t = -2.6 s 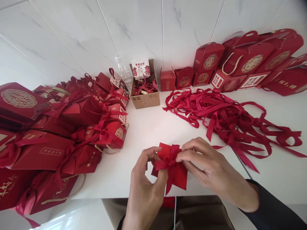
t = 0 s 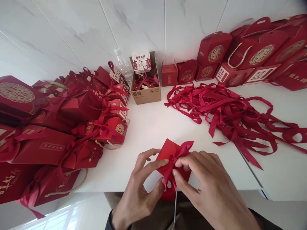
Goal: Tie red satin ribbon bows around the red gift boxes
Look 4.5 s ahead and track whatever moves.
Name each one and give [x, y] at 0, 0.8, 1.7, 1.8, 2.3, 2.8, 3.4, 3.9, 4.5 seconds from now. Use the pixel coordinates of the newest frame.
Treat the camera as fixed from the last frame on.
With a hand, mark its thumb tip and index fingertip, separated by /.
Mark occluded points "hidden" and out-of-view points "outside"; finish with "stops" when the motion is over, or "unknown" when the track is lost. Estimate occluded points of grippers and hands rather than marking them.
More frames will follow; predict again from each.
red satin ribbon: [173, 160] [172, 167] [172, 162] [172, 162] [173, 162] [174, 163] [173, 158] [170, 157] [171, 159]
left hand: [160, 178]/[168, 162] [164, 163]/[167, 162] [157, 159]/[162, 158] [157, 163]/[163, 158] [164, 164]/[166, 168] [152, 167]/[152, 156] [157, 165]/[158, 162] [163, 161]/[167, 163] [164, 147]/[166, 148]
right hand: [180, 167]/[180, 170] [184, 170]/[184, 178] [196, 151]/[193, 152] [190, 149]/[185, 144] [179, 155]/[182, 162] [190, 148]/[189, 141] [193, 148]/[193, 148] [181, 161]/[179, 164] [178, 163]/[174, 164]

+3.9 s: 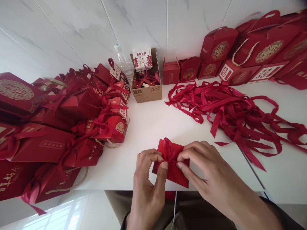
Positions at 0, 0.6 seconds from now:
left hand: [163, 161]/[167, 164] [164, 147]/[166, 148]

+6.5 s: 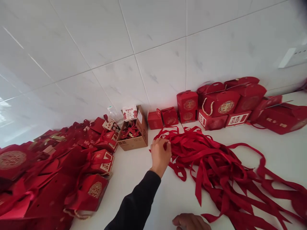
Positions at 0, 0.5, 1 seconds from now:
red satin ribbon: [161, 137] [143, 148] [188, 218]
left hand: [167, 142]/[169, 143] [129, 145]/[129, 149] unknown

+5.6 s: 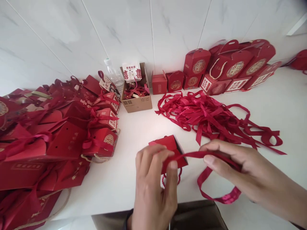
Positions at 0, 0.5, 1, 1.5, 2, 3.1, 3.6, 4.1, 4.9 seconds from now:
red gift box with cord handles: [168, 153] [173, 153] [174, 153] [175, 152] [170, 154] [164, 157] [167, 154] stops
red satin ribbon: [206, 163] [215, 160] [215, 160] [215, 159] [190, 153] [171, 154] [181, 155] [152, 154] [180, 154]
left hand: [172, 168]/[177, 164] [171, 148]/[175, 144] [172, 146]/[177, 144] [173, 145]/[176, 150] [163, 159]/[161, 151] [150, 155]/[154, 162] [136, 156]/[141, 162] [96, 163]/[99, 167] [150, 155]/[149, 146]
right hand: [201, 162]/[197, 166] [203, 133]/[216, 149] [201, 136]/[211, 151] [196, 138]/[203, 150] [171, 149]/[170, 152] [158, 146]/[160, 151] unknown

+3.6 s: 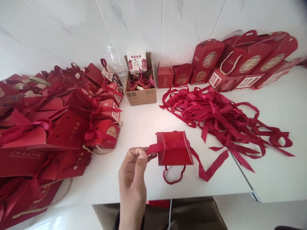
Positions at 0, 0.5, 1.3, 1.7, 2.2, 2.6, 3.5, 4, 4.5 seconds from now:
red gift box with cord handles: [174, 149] [174, 149] [172, 149] [175, 149] [175, 149] [175, 149] [175, 149] [189, 171] [188, 173]
red satin ribbon: [189, 151] [160, 148] [186, 149] [180, 146] [184, 144] [183, 143] [179, 138] [187, 156] [190, 140]
left hand: [141, 149]/[146, 156] [99, 155]/[103, 159] [155, 149]/[153, 140] [145, 136]/[143, 137] [146, 143]/[144, 142] [145, 145]/[145, 144] [154, 133]/[156, 127] [176, 161]/[179, 160] [183, 149]/[190, 163]

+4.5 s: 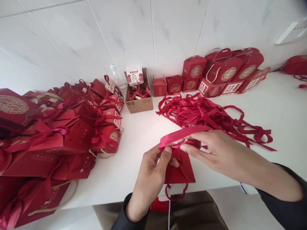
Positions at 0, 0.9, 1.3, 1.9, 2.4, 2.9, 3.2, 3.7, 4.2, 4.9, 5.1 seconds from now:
red gift box with cord handles: [179, 166] [182, 159] [183, 164] [177, 163] [176, 162] [176, 165] [177, 166] [175, 164] [175, 165] stops
red satin ribbon: [177, 138] [182, 151] [175, 149] [177, 154] [176, 154] [174, 160] [176, 160] [174, 161] stops
left hand: [172, 145]/[179, 157] [176, 147]/[183, 151] [173, 152]/[180, 152] [172, 153]/[173, 156] [167, 154]/[169, 154] [162, 167]/[163, 163] [161, 170]/[163, 166] [161, 164]/[164, 163] [153, 155]/[153, 156] [153, 146]/[160, 150] [150, 151]/[156, 151]
right hand: [179, 145]/[181, 148] [199, 151]/[208, 164] [182, 147]/[173, 146] [180, 150]/[182, 153] [185, 152]/[189, 154] [192, 161]/[199, 168] [199, 151]/[202, 158] [185, 158]/[194, 171] [191, 151]/[195, 164] [191, 150]/[195, 160] [193, 149]/[194, 158]

